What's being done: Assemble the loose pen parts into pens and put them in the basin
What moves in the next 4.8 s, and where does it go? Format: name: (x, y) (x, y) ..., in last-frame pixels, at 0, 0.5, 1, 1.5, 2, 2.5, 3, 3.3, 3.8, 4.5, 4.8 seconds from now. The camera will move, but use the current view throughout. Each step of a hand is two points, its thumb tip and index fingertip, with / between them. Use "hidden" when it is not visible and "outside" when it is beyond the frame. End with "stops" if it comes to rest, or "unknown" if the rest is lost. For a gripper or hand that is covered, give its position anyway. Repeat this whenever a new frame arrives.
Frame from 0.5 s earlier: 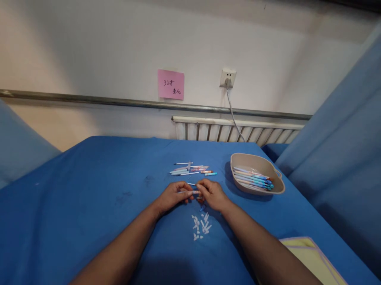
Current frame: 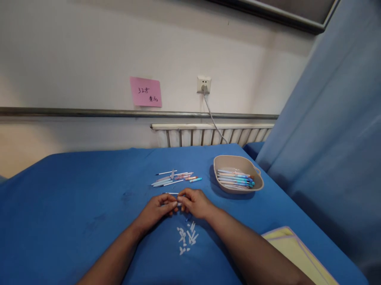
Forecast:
white pen with orange top: (179, 203) (182, 200) (182, 191) (213, 175) (235, 163) (235, 170) (235, 175) stops
thin ink refill with dark tip: (173, 193) (173, 193) (173, 193) (173, 193) (173, 193) (173, 193) (173, 193) (173, 193) (173, 193) (167, 204) (170, 208)
left hand: (179, 203)/(178, 205) (178, 199)/(176, 202) (172, 192)/(175, 197) (160, 189)/(163, 188) (160, 188)/(161, 186) (160, 189)/(162, 186) (157, 189)/(157, 187) (153, 189)/(154, 188) (158, 188)/(161, 185) (163, 193)/(167, 189) (158, 189)/(161, 186)
right hand: (179, 198)/(178, 199) (179, 201)/(179, 196) (192, 192)/(190, 192) (234, 172)/(232, 172) (240, 166)/(237, 165) (240, 168)/(236, 170) (232, 162)/(229, 160) (192, 179)/(189, 178) (184, 187)/(177, 184) (175, 201)/(173, 197) (180, 197)/(175, 196)

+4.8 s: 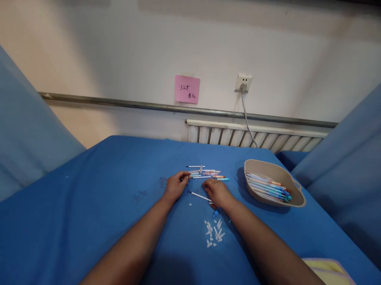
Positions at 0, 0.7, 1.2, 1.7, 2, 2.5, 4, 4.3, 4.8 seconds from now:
thin ink refill with dark tip: (201, 196) (196, 197) (213, 193) (215, 188) (213, 188) (212, 190) (214, 188) stops
white pen barrel: hidden hidden (192, 176) (192, 176) (192, 176) (192, 176) (192, 179) (194, 184) (199, 185)
thin ink refill with dark tip: (201, 177) (201, 177) (201, 177) (201, 177) (201, 177) (201, 177) (201, 177) (204, 184) (207, 184)
left hand: (188, 177)/(191, 174) (184, 175)/(185, 173) (179, 230)/(179, 230) (201, 187)/(199, 186) (200, 185)/(197, 183) (202, 187)/(200, 186) (190, 183)/(194, 176) (191, 185)/(193, 182) (198, 186)/(201, 186)
right hand: (207, 189)/(202, 186) (201, 199)/(200, 196) (214, 192)/(211, 191) (214, 189)/(210, 189) (213, 189)/(209, 189) (212, 191)/(208, 191) (213, 190)/(207, 185) stops

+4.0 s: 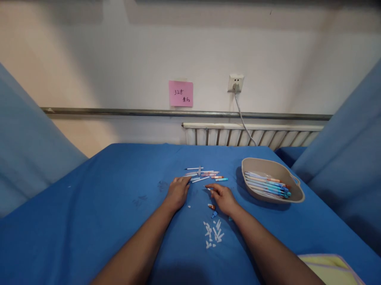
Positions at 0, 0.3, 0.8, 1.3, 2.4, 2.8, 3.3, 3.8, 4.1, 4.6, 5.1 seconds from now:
thin ink refill with dark tip: (210, 189) (211, 190) (211, 190) (211, 192) (201, 186) stops
white pen barrel: (190, 181) (192, 186) (197, 187) (197, 188) (212, 203) (208, 190) (196, 187) (197, 188) (204, 188) stops
thin ink refill with dark tip: (201, 180) (202, 186) (204, 185) (205, 185) (219, 201) (213, 184) (199, 172) (201, 175) (210, 182) (214, 185) hidden
left hand: (189, 185)/(193, 178) (190, 187)/(191, 184) (196, 188)/(199, 187) (195, 189)/(198, 187) (213, 206)/(218, 206) (208, 196)/(209, 196) (198, 184)/(201, 184) (199, 186)/(202, 187) (204, 193)/(205, 192) stops
right hand: (212, 191)/(206, 187) (211, 191)/(205, 187) (213, 191)/(206, 188) (213, 192)/(205, 189) (230, 173)/(212, 178) (231, 171)/(223, 173) (224, 186)/(220, 180) (220, 182)/(217, 179) (223, 177)/(220, 174) (223, 176)/(221, 174) (219, 180)/(218, 175)

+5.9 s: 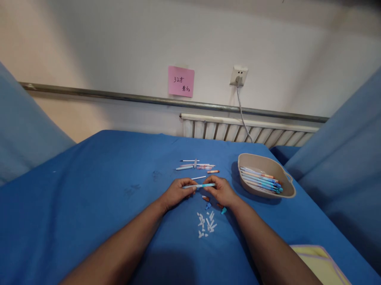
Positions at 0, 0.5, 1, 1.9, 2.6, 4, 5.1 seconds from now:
turquoise and white pen top: (208, 185) (208, 186) (214, 174) (220, 170) (205, 181) (214, 179) (208, 190)
right hand: (205, 188)/(205, 187) (203, 188)/(204, 187) (213, 174)/(213, 175) (219, 169)/(219, 171) (205, 179)/(204, 180) (210, 178)/(211, 180) (201, 189)/(204, 192)

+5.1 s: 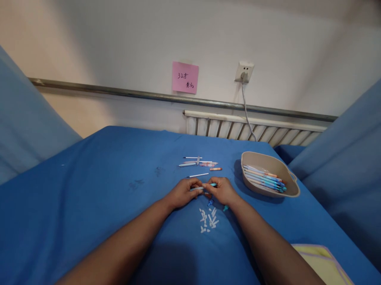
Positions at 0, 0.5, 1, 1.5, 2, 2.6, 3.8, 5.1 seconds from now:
white pen barrel: (196, 189) (196, 188) (196, 188) (196, 190) (194, 181) (191, 189) (195, 196) (194, 203)
turquoise and white pen top: (210, 186) (208, 186) (208, 186) (206, 187) (204, 174) (198, 182) (203, 190) (205, 198)
small white plastic plunger: hidden hidden hidden hidden hidden (205, 192) (215, 192) hidden
left hand: (204, 191)/(204, 190) (204, 190)/(204, 187) (203, 190)/(205, 184) (204, 192)/(206, 183) (199, 182)/(200, 182) (196, 191)/(196, 191) (199, 197)/(198, 199) (201, 203)/(201, 206)
right hand: (203, 185)/(206, 188) (203, 185)/(205, 188) (203, 185)/(205, 186) (202, 184)/(205, 183) (214, 172)/(213, 174) (210, 193)/(210, 191) (216, 186)/(215, 185) (213, 195)/(213, 197)

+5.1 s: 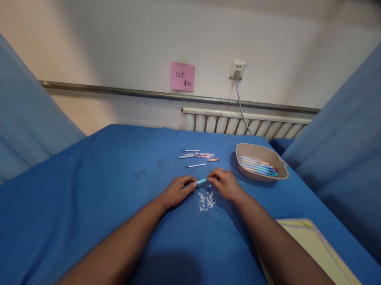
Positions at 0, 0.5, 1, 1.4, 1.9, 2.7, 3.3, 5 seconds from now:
turquoise and white pen top: (201, 181) (202, 180) (201, 174) (199, 173) (201, 175) (202, 180) (203, 178) hidden
small white plastic plunger: hidden (208, 177) (205, 170) (203, 169) (205, 172) hidden hidden hidden
blue and brown pen topper: hidden hidden hidden (207, 188) (213, 171) (209, 176) (210, 173) hidden
left hand: (198, 184)/(198, 188) (201, 185)/(201, 188) (198, 180)/(198, 183) (197, 179)/(196, 183) (198, 181)/(197, 183) (200, 185)/(199, 188) (201, 183)/(201, 185) (256, 157)/(255, 156)
right hand: (209, 178)/(208, 181) (206, 174)/(212, 178) (209, 185)/(210, 182) (209, 191)/(206, 184) (213, 173)/(209, 173) (210, 176)/(207, 176) (201, 183)/(203, 169) unknown

